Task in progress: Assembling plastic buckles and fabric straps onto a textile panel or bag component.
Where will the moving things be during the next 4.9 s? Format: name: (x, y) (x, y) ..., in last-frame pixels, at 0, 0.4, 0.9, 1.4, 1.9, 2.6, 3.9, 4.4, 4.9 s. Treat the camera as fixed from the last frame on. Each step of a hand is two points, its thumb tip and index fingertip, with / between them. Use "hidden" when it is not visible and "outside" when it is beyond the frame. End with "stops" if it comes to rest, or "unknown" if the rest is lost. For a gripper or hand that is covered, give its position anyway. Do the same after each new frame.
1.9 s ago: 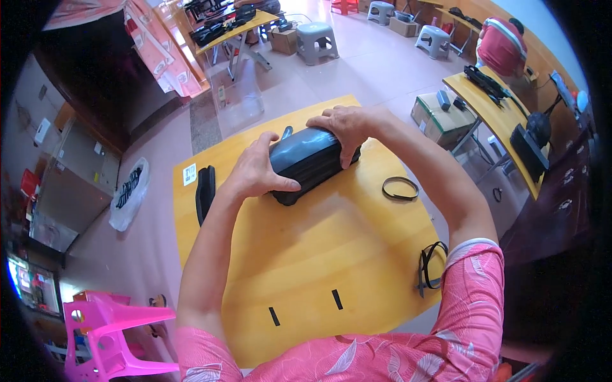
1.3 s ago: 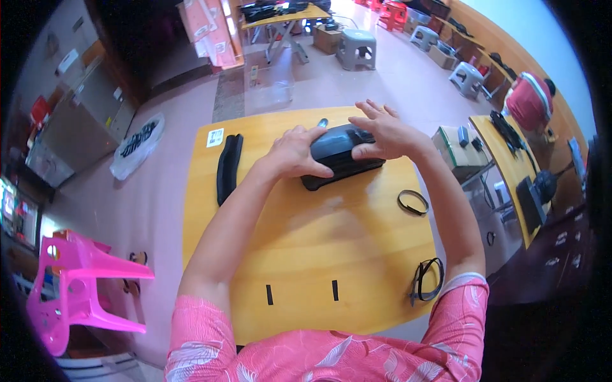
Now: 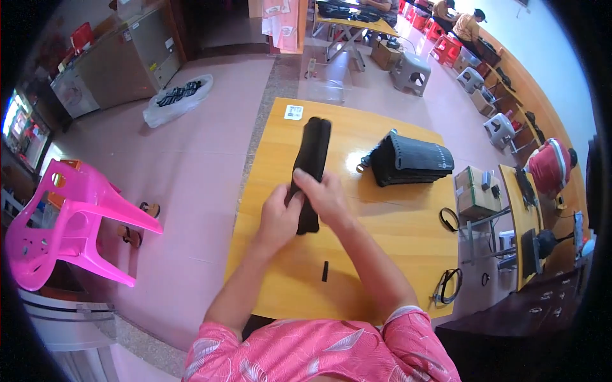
thick bundle of black straps: (310, 174) (275, 261) (199, 253) (294, 143) (293, 152) stops
thin stack of logo straps: hidden hidden (328, 237) (344, 252) (326, 261) (312, 284) (321, 281) (324, 284) (321, 286)
left hand: (298, 190)/(295, 189) (267, 293)/(269, 269) (198, 254)/(219, 263) (298, 143)/(289, 140) (320, 241)/(314, 229) (282, 244)/(281, 248) (327, 308)/(330, 297) (334, 323)/(334, 301) (326, 327)/(328, 305)
right hand: (298, 174)/(298, 183) (262, 275)/(264, 270) (324, 236)/(310, 239) (342, 250)/(334, 239) (325, 268)/(319, 260) (357, 311)/(340, 301) (343, 327)/(342, 320) (342, 331)/(338, 327) (339, 333)/(334, 331)

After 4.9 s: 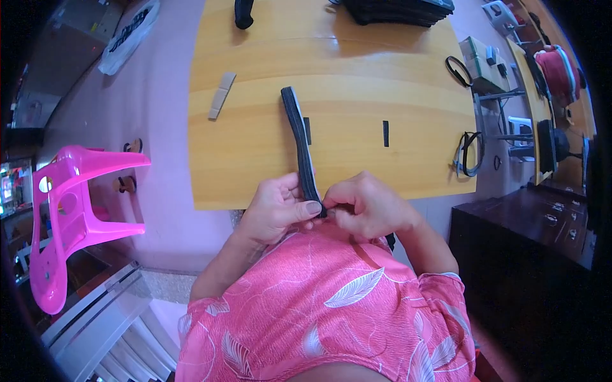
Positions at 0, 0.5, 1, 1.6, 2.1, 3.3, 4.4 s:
thin stack of logo straps: (303, 150) (295, 140) (320, 141) (315, 139) (339, 157) (370, 176) (313, 155)
black strap with slotted end: hidden hidden hidden hidden hidden (456, 109) (298, 28)
left hand: (318, 208)/(320, 176) (316, 199)/(303, 163) (305, 211)/(305, 164) (307, 208)/(310, 170) (299, 203)/(317, 189) (322, 216)/(330, 205) (279, 161)/(275, 130)
right hand: (339, 216)/(331, 213) (331, 203)/(326, 203) (325, 207)/(323, 208) (326, 207)/(328, 202) (333, 204)/(335, 204) (485, 98)/(475, 95) (295, 37)/(295, 21)

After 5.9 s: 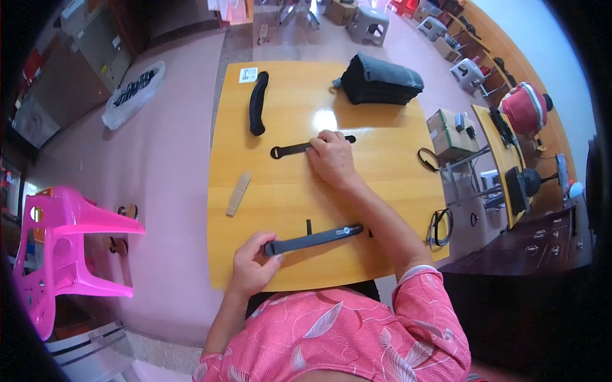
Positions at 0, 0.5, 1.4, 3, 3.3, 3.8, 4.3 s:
thin stack of logo straps: (314, 240) (313, 252) (312, 280) (338, 269) (336, 273) (345, 264) (348, 267)
left hand: (281, 258)/(276, 240) (273, 266)/(272, 247) (309, 280)/(314, 269) (309, 288)/(310, 269) (309, 283)/(315, 272) (306, 270)/(311, 263) (319, 273)/(321, 268)
right hand: (314, 151)/(316, 146) (298, 249)/(293, 241) (322, 282)/(316, 281) (327, 283)/(328, 282) (336, 279)/(337, 279) (323, 281)/(326, 263) (365, 243)/(365, 242)

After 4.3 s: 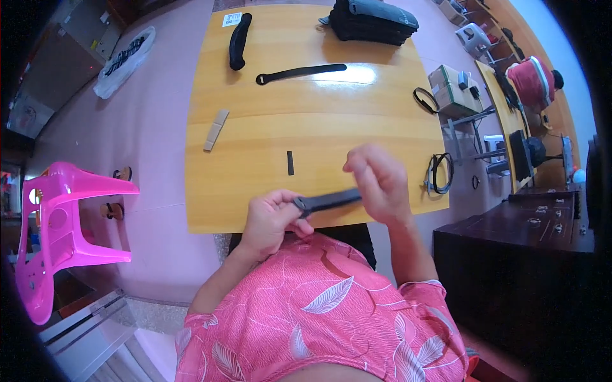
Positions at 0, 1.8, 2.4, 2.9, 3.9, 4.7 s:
thin stack of logo straps: (335, 200) (323, 179) (326, 180) (325, 175) (322, 209) (319, 210)
left hand: (302, 205)/(305, 201) (281, 181)/(278, 172) (282, 192)/(281, 174) (279, 190)/(274, 175) (301, 202)/(292, 176) (307, 217)/(314, 190)
right hand: (350, 167)/(351, 166) (289, 86)/(289, 74) (286, 85)/(289, 60) (308, 190)/(298, 165) (327, 203)/(324, 184) (318, 208)/(323, 217)

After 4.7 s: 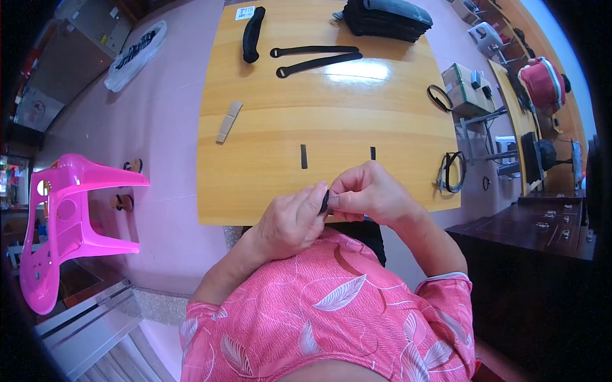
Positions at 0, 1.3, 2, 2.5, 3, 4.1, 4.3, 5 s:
thin stack of logo straps: (330, 204) (323, 217) (322, 205) (320, 183) (316, 197) (330, 191) stops
dark strap with white logo: hidden hidden hidden hidden (502, 100) (311, 165) (305, 157) (326, 167)
left hand: (318, 211)/(326, 184) (292, 202)/(299, 199) (306, 200)/(312, 209) (318, 179)/(325, 190) (273, 206)/(266, 215) (286, 168)/(286, 149) (274, 161)/(281, 149) (277, 178)/(286, 175)
right hand: (329, 201)/(334, 211) (331, 211)/(334, 215) (337, 212)/(344, 210) (336, 165)/(344, 165) (537, 87)/(533, 90) (294, 171)/(295, 160) (299, 154)/(297, 143) (306, 171)/(304, 165)

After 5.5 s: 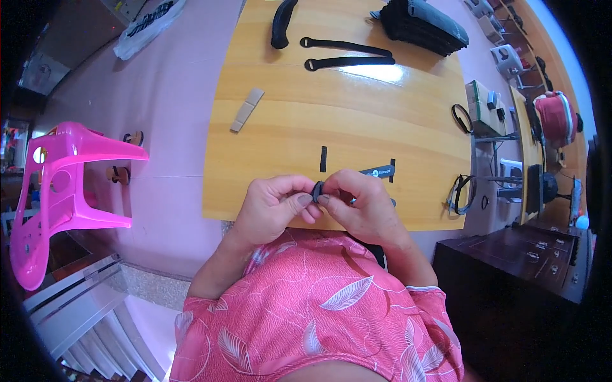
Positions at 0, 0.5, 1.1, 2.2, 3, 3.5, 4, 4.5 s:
dark strap with white logo: (354, 180) (357, 178) (365, 183) (364, 182) (348, 190) (349, 175) (399, 177) (361, 183)
black strap with slotted end: hidden hidden hidden hidden hidden hidden (475, 136) (468, 99)
left hand: (311, 196)/(318, 193) (321, 205)/(327, 202) (331, 210)/(334, 209) (334, 194)/(338, 201) (342, 202)/(339, 213) (338, 172)/(348, 186) (341, 205)/(344, 222) (324, 185)/(323, 194)
right hand: (326, 201)/(330, 196) (334, 205)/(333, 205) (342, 216)/(346, 218) (332, 212)/(349, 196) (355, 188)/(361, 199) (344, 193)/(352, 174) (503, 122)/(498, 120) (464, 70)/(459, 59)

